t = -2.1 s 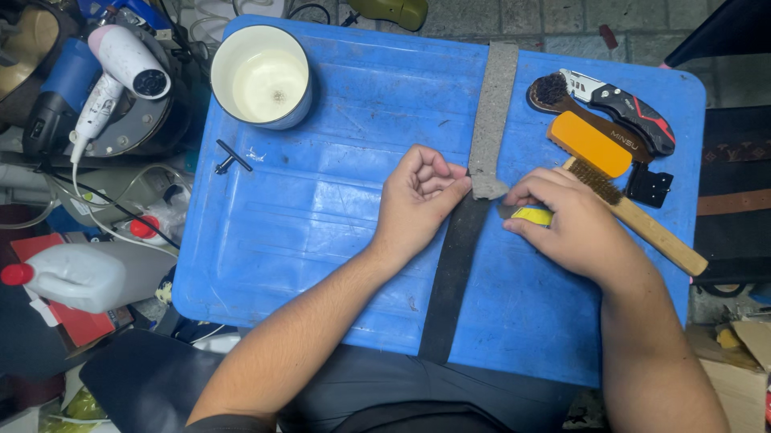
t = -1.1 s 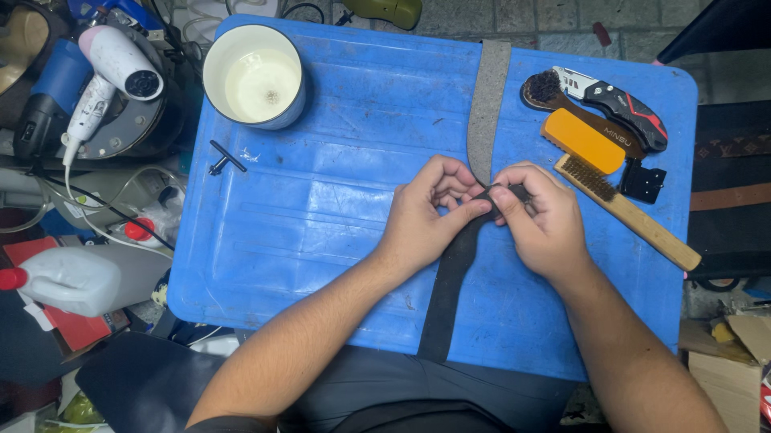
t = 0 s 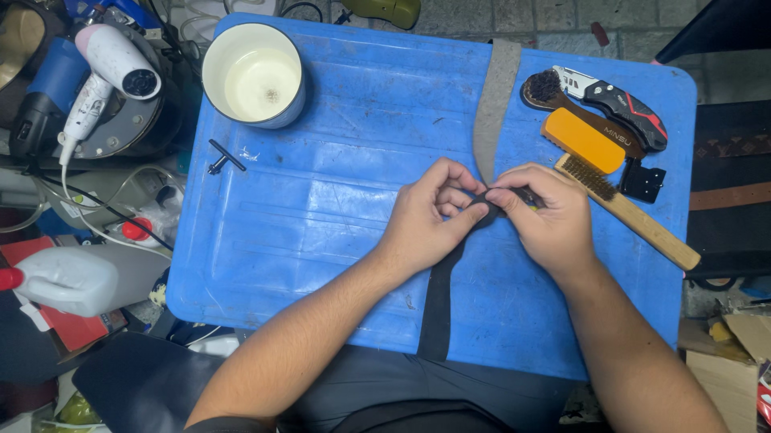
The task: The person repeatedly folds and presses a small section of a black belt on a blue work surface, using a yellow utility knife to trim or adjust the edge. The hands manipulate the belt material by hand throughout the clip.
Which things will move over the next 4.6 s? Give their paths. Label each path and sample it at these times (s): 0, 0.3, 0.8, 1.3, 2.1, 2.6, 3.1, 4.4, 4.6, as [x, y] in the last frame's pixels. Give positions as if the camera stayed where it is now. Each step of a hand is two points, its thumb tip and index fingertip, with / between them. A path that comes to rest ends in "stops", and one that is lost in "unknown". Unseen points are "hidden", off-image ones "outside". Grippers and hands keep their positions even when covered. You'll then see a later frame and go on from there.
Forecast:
yellow utility knife: [530, 202] [517, 213] hidden hidden hidden hidden [572, 223] stops
left hand: [485, 209]/[471, 186] [497, 220]/[466, 222] [491, 226]/[488, 230] [489, 229]/[487, 233] [485, 228]/[492, 233] [486, 227]/[499, 230] [483, 204]/[467, 220] [491, 208]/[503, 224] [488, 208]/[499, 224]
right hand: [494, 196]/[499, 190] [483, 200]/[486, 196] [492, 200]/[485, 198] [493, 199]/[485, 202] [500, 195]/[490, 200] [513, 192]/[495, 196] [491, 196]/[481, 193] [509, 182]/[499, 194] [511, 181]/[500, 194]

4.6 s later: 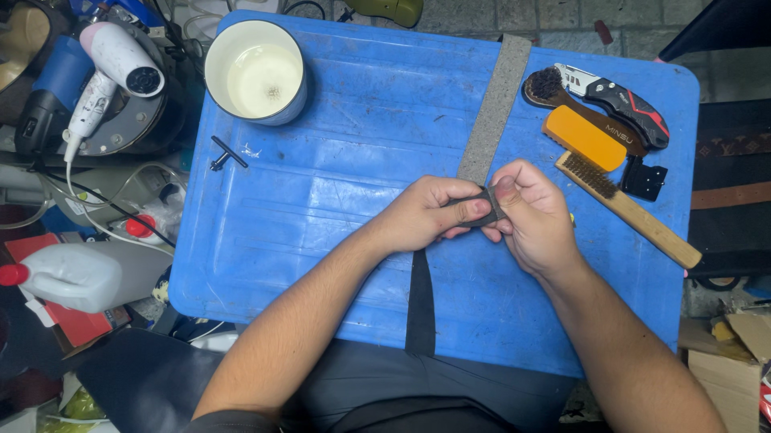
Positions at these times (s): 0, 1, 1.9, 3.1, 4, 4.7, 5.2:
black belt with gray underside: [479, 207] [462, 213] [472, 208] [477, 205] [456, 230] [442, 219] [448, 202]
left hand: [485, 205]/[496, 222] [470, 222]/[471, 226] [483, 210]/[490, 228] [477, 193]/[476, 224] [470, 211]/[468, 229] [466, 225]/[463, 237] [452, 172]/[456, 203]
right hand: [507, 178]/[497, 191] [476, 203]/[483, 206] [497, 190]/[487, 216] [508, 181]/[486, 204] [462, 235]/[458, 224] [464, 211]/[461, 239] [478, 178]/[462, 212]

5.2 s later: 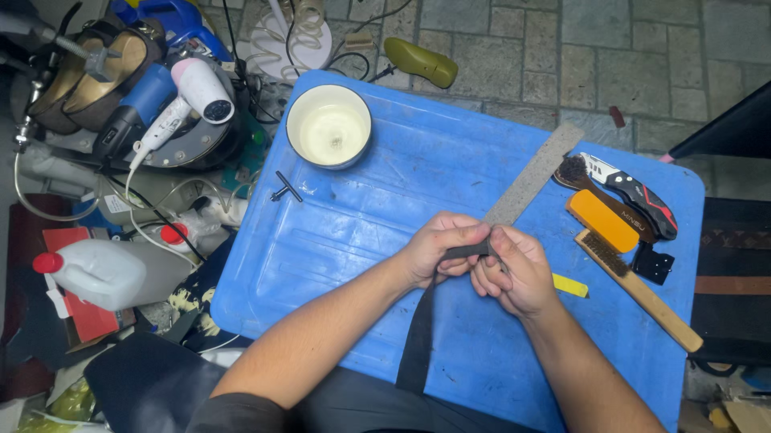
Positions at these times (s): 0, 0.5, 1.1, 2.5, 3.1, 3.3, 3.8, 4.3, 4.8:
black belt with gray underside: [475, 248] [476, 244] [477, 240] [480, 232] [478, 247] [475, 251] [472, 264] [470, 256] [480, 253]
left hand: [482, 222]/[483, 249] [477, 221]/[482, 248] [476, 220]/[484, 247] [471, 213]/[474, 237] [481, 242]/[474, 250] [483, 251]/[473, 255] [490, 247]/[481, 258] [488, 269]/[487, 275] [482, 237]/[491, 264]
right hand: [503, 230]/[486, 259] [508, 227]/[495, 256] [508, 225]/[497, 254] [516, 222]/[506, 247] [499, 243]/[483, 257] [495, 250]/[482, 263] [483, 259]/[485, 288] [490, 251]/[475, 277] [507, 238]/[478, 267]

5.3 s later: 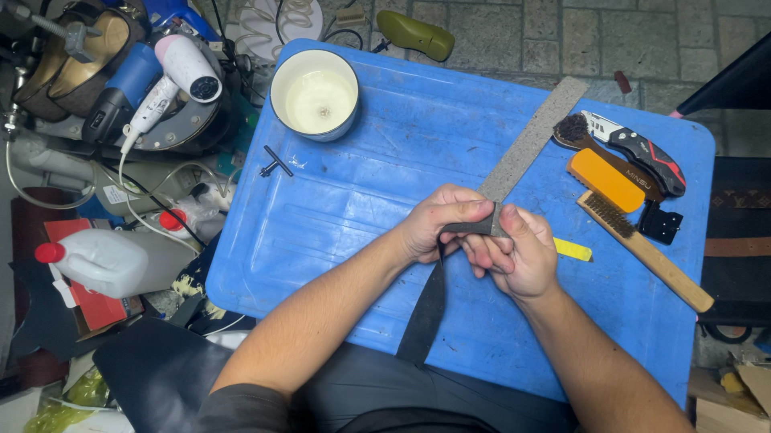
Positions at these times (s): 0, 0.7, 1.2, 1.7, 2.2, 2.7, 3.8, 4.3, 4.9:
black belt with gray underside: [479, 225] [480, 219] [482, 220] [475, 223] [478, 241] [477, 237] [483, 249] [493, 238] [469, 245]
left hand: [483, 202]/[497, 231] [481, 201]/[487, 226] [476, 216]/[471, 208] [488, 248]/[463, 236] [493, 214]/[490, 250] [479, 204]/[482, 251] [498, 228]/[490, 255] [489, 237]/[477, 236] [496, 277]/[453, 261]
right hand: [519, 206]/[505, 246] [516, 205]/[503, 244] [468, 247]/[484, 226] [484, 243]/[488, 239] [505, 229]/[482, 241] [511, 231]/[481, 245] [529, 238]/[501, 256] [475, 253]/[483, 238] [468, 258]/[484, 264]

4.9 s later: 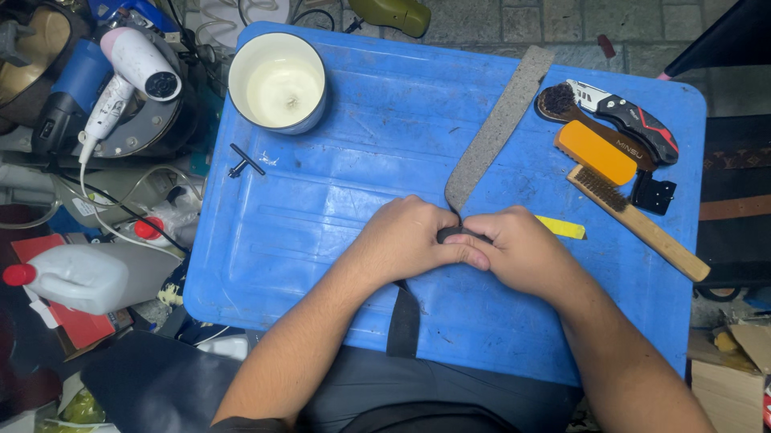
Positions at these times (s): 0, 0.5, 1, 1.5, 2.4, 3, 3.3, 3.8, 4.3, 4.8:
black belt with gray underside: [455, 231] [457, 237] [457, 250] [468, 211] [460, 207] [455, 213] [459, 205] [464, 209] stops
yellow utility knife: [557, 227] [557, 227] [557, 227] [549, 226] [536, 224] [479, 240] [489, 220] [498, 213] stops
left hand: [484, 265]/[440, 250] [470, 209]/[466, 247] [468, 222]/[465, 258] [466, 211]/[460, 218] [464, 200]/[464, 186] [460, 198]/[455, 182] [458, 187]/[460, 174] [462, 196]/[464, 184] stops
right hand: [455, 244]/[473, 248] [476, 232]/[458, 245] [474, 253]/[464, 261] [499, 212]/[496, 194] [512, 236]/[522, 223] [453, 244]/[459, 220] [472, 219]/[478, 194] [476, 208]/[485, 178] stops

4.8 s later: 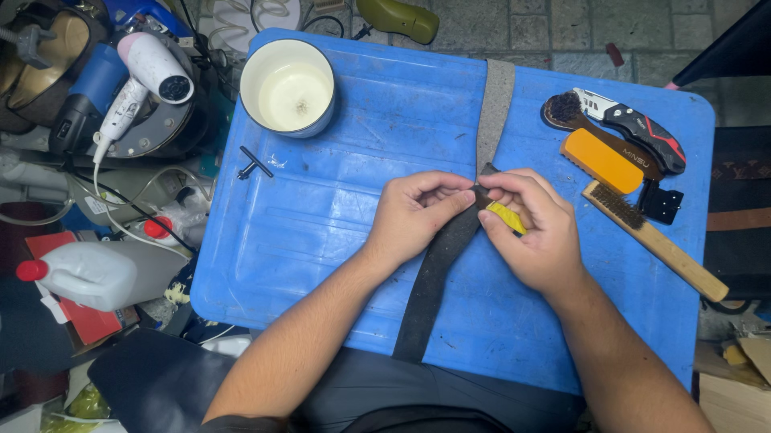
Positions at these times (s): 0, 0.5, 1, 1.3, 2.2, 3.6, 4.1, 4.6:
yellow utility knife: [504, 216] [504, 215] [498, 211] [494, 205] [497, 201] [505, 201] [517, 212] [510, 210]

